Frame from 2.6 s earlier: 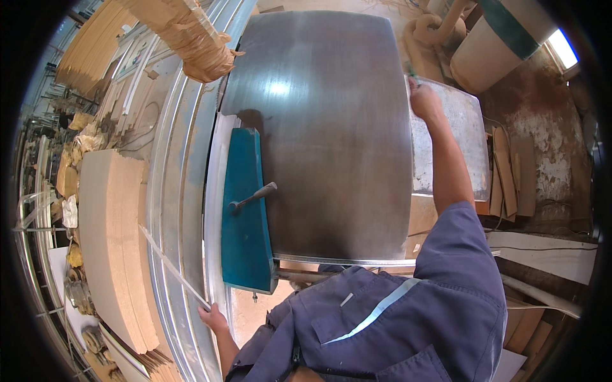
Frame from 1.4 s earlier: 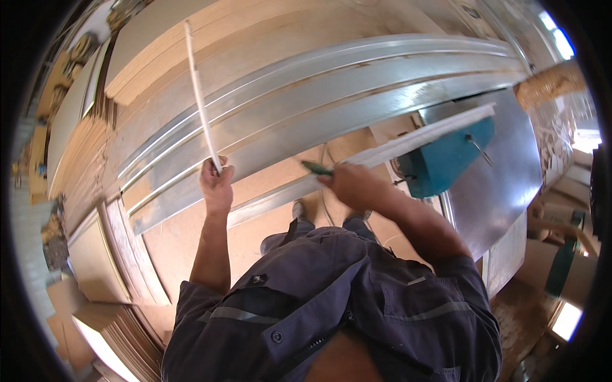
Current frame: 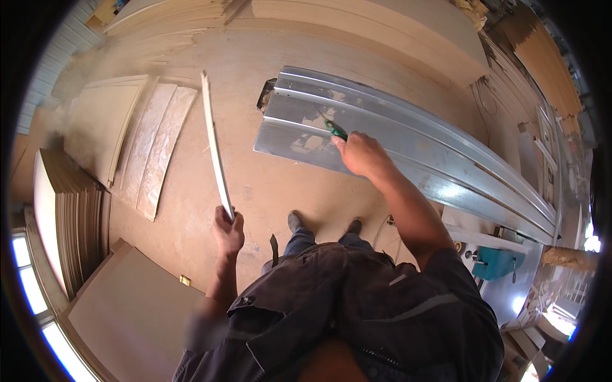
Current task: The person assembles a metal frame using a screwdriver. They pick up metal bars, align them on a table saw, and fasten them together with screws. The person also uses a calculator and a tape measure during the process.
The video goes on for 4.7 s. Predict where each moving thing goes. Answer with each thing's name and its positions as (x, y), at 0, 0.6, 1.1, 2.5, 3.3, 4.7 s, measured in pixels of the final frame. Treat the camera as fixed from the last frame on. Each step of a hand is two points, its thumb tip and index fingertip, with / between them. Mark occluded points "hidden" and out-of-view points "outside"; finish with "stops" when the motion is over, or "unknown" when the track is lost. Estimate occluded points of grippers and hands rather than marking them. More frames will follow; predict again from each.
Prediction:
green air blow gun: (336, 130) (307, 115) (482, 201) (512, 251) (486, 242) (441, 345)
thin wooden strip: (213, 148) (224, 139) (332, 117) (352, 103) (351, 106) (376, 116)
aluminium sliding saw table: (440, 158) (440, 158) (440, 158) (465, 179) (458, 176) (474, 180)
left hand: (238, 214)/(234, 212) (235, 210)/(230, 208) (293, 169)/(290, 156) (330, 146)/(315, 133) (323, 145)/(309, 130) (340, 139)/(328, 127)
right hand: (333, 138)/(350, 150) (302, 118)/(322, 132) (476, 211)/(475, 206) (509, 251)/(499, 264) (482, 246)/(476, 253) (441, 343)/(429, 348)

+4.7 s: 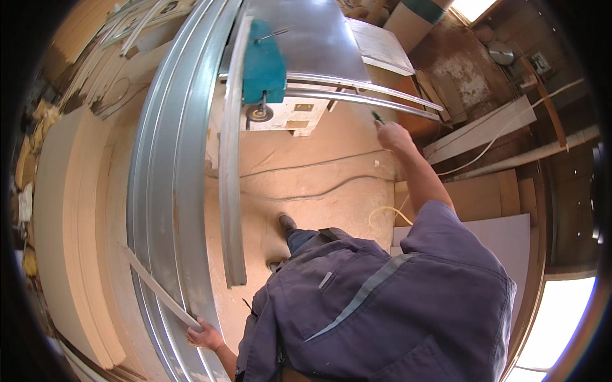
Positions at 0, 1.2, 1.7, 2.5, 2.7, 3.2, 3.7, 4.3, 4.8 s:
green air blow gun: (378, 118) (398, 63) (302, 99) (192, 197) (210, 307) (189, 214) (183, 258) (158, 174) (147, 149)
thin wooden strip: (160, 290) (156, 157) (162, 115) (215, 367) (227, 378) (187, 367) (140, 346) (112, 289) (101, 258)
aluminium sliding saw table: (170, 143) (180, 91) (175, 130) (200, 61) stops
left hand: (196, 319)/(192, 329) (178, 192)/(168, 201) (177, 158)/(164, 163) (243, 362)/(247, 365) (250, 374)/(255, 376) (213, 374)/(217, 376) (161, 364)/(160, 366) (124, 317)/(122, 318) (108, 280)/(109, 285)
right hand: (375, 121)/(383, 132) (400, 68)/(407, 81) (305, 104)/(322, 111) (200, 201)/(216, 198) (224, 312)/(225, 292) (187, 224)/(207, 225) (179, 267)/(204, 269) (149, 186)/(168, 191) (140, 159)/(154, 163)

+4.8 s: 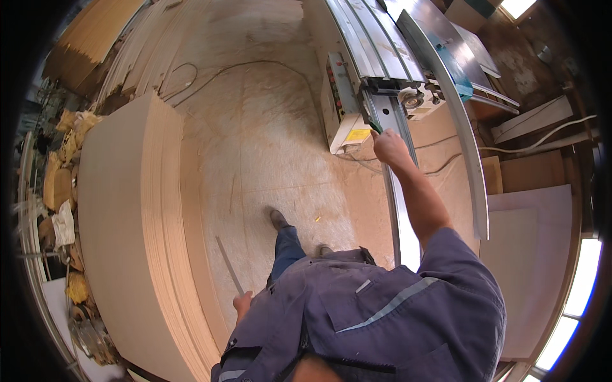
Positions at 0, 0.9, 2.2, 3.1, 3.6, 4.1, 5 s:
green air blow gun: (375, 127) (356, 120) (424, 82) (418, 78) (462, 104) (437, 56) (474, 114)
thin wooden strip: (230, 268) (195, 166) (340, 33) (358, 34) (359, 28) stops
aluminium sliding saw table: (371, 33) (371, 33) (371, 33) (371, 33) (365, 13) (360, 8) (363, 12)
left hand: (249, 293)/(248, 299) (204, 197)/(200, 201) (331, 58)/(322, 58) (356, 53)/(350, 48) (364, 52)/(370, 43) stops
right hand: (369, 137)/(380, 142) (352, 123)/(366, 131) (426, 81)/(423, 96) (415, 79)/(421, 91) (464, 103)/(459, 120) (437, 54)/(438, 69) (476, 113)/(471, 127)

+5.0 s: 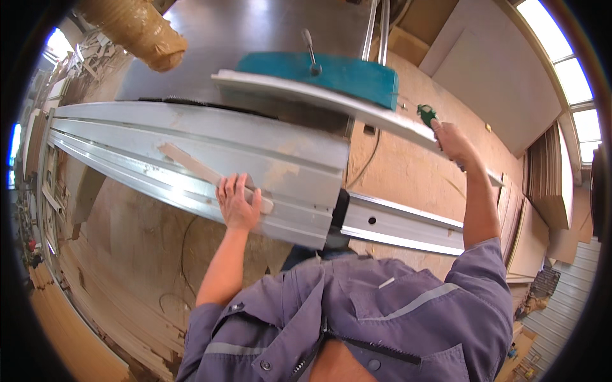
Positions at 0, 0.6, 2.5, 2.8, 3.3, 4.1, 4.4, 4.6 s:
green air blow gun: (427, 116) (418, 178) (388, 203) (355, 191) (354, 217) (342, 190) (317, 181) (292, 176)
thin wooden strip: (214, 178) (212, 178) (233, 198) (226, 200) (205, 191) (175, 180) (168, 177) (167, 177)
aluminium sliding saw table: (186, 160) (189, 160) (171, 152) (172, 155) (159, 150) (141, 145) stops
left hand: (258, 192)/(244, 175) (250, 190)/(238, 173) (300, 210)/(261, 188) (292, 209)/(258, 189) (271, 204)/(237, 183) unknown
right hand: (433, 119)/(437, 138) (425, 186)/(429, 194) (392, 208)/(394, 220) (359, 193)/(364, 209) (362, 217)/(367, 229) (345, 193)/(348, 210) (319, 181)/(322, 198) (294, 173)/(295, 191)

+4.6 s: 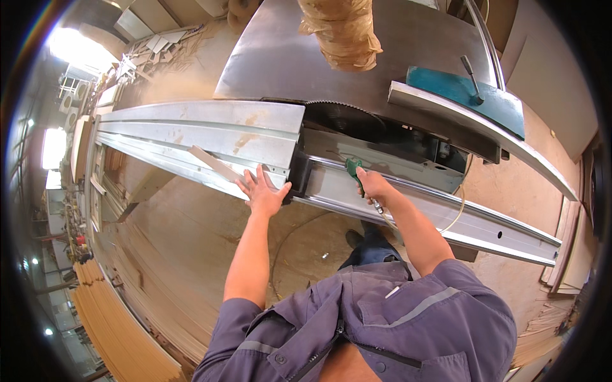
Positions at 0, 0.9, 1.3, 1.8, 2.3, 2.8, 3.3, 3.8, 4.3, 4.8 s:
green air blow gun: (355, 170) (340, 157) (336, 158) (337, 153) (330, 158) (365, 147) (350, 131) (361, 150) (345, 152) (338, 160)
right hand: (358, 167)/(358, 187) (334, 152)/(335, 171) (339, 152)/(339, 169) (336, 153)/(336, 170) (333, 155)/(334, 171) (368, 158)/(376, 171) (357, 140)/(366, 153) (367, 153)/(369, 173) (343, 152)/(345, 170) (342, 153)/(345, 170)

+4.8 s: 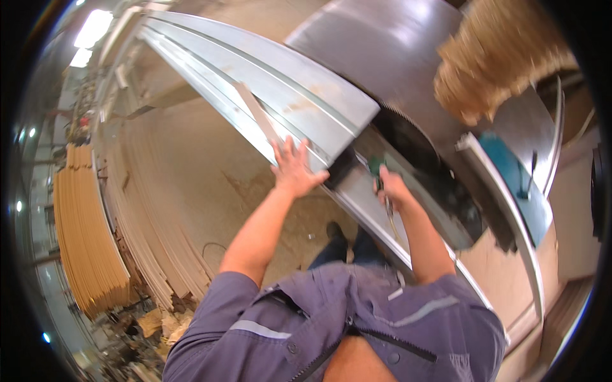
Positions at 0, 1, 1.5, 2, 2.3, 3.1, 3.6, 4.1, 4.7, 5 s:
green air blow gun: (377, 167) (384, 178) (390, 282) (347, 225) (301, 190) (226, 128) (264, 155) (400, 255) (457, 291) (468, 273)
thin wooden strip: (260, 117) (259, 116) (263, 113) (275, 120) (275, 120) (275, 120) (275, 120) (275, 120) (275, 120) (270, 130)
aluminium sliding saw table: (253, 81) (252, 82) (295, 80) (250, 63) stops
left hand: (324, 178)/(304, 142) (323, 176)/(304, 140) (321, 174)/(296, 137) (272, 318)/(265, 313) (277, 324)/(276, 322) (256, 284)/(256, 282) (230, 255)/(230, 252) (261, 218)/(260, 206) (282, 154)/(264, 147) (279, 131)/(272, 137)
right hand: (384, 163)/(378, 180) (391, 177)/(386, 195) (392, 289)/(403, 284) (346, 236)/(363, 233) (301, 201)/(319, 197) (227, 137)/(240, 131) (261, 171)/(282, 174) (392, 263)/(402, 271) (461, 299)/(458, 307) (460, 282)/(456, 290)

